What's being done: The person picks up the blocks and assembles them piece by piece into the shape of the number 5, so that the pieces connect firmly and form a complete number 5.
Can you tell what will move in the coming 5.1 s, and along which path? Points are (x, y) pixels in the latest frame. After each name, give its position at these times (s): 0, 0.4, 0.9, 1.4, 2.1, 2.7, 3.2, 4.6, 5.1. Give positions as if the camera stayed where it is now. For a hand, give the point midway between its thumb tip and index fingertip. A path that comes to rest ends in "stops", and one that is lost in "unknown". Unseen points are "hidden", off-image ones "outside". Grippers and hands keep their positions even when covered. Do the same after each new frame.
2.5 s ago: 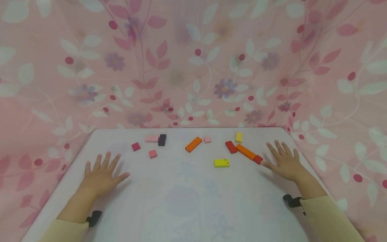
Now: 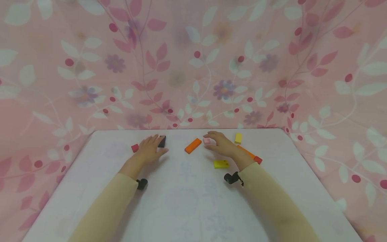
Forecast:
black rectangular block: (163, 141) (163, 141) (163, 140) (162, 140) (169, 143) (176, 145) (179, 144) (183, 142) (184, 142)
left hand: (164, 143) (164, 140) (166, 138) (163, 140) (167, 144) (174, 146) (179, 146) (182, 144) (182, 143)
right hand: (203, 142) (198, 142) (193, 142) (191, 145) (193, 146) (195, 145) (196, 144) (196, 140) (196, 140)

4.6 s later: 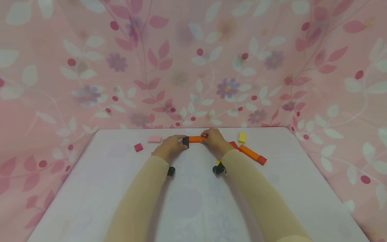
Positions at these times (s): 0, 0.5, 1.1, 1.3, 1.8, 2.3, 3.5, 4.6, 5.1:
right hand: (199, 139) (199, 139) (199, 139) (200, 136) (207, 138) (211, 141) (209, 138) stops

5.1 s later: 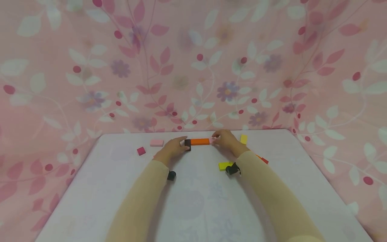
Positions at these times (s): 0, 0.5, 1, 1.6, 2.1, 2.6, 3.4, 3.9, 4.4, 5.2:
light pink rectangular block: (157, 143) (157, 143) (157, 143) (157, 143) (158, 143) (159, 145) (168, 150) (173, 154) (177, 156) (185, 156)
long orange block: (251, 154) (251, 154) (251, 154) (251, 154) (251, 154) (250, 154) (249, 154) (250, 154) (246, 150) (224, 152)
left hand: (187, 143) (184, 142) (167, 143) (156, 144) (156, 142) (157, 145) (166, 151) (170, 158) (174, 160) (183, 160)
right hand: (211, 140) (217, 141) (227, 144) (243, 150) (250, 155) (250, 157) (250, 157) (251, 157) (248, 154) (225, 154)

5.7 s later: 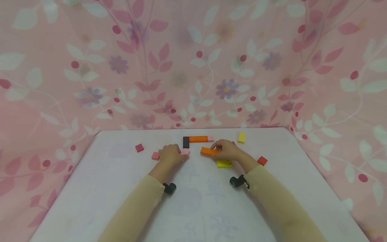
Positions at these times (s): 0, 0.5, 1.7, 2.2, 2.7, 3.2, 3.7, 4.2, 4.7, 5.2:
long orange block: (210, 152) (206, 154) (203, 156) (203, 155) stops
right hand: (211, 155) (206, 155) (202, 157) (202, 156) stops

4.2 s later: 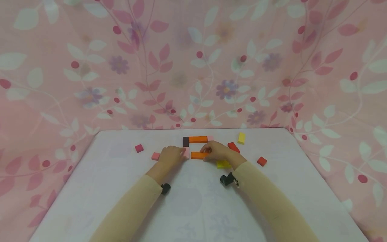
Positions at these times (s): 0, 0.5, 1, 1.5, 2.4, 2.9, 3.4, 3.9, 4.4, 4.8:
right hand: (200, 157) (199, 158) (199, 158) (199, 158) (199, 158) (199, 158) (206, 153) (228, 150) (246, 153) (254, 157)

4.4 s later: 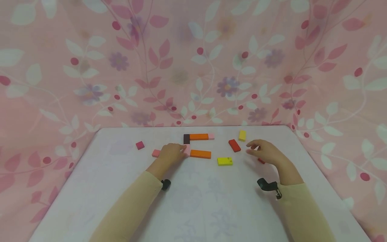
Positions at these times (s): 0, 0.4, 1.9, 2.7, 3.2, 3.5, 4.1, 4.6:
small red square block: (261, 161) (261, 161) (262, 159) (244, 149) (229, 146) (221, 148) (217, 152) (216, 154)
right hand: (246, 150) (254, 155) (262, 163) (244, 152) (228, 149) (220, 151) (215, 153) (215, 155)

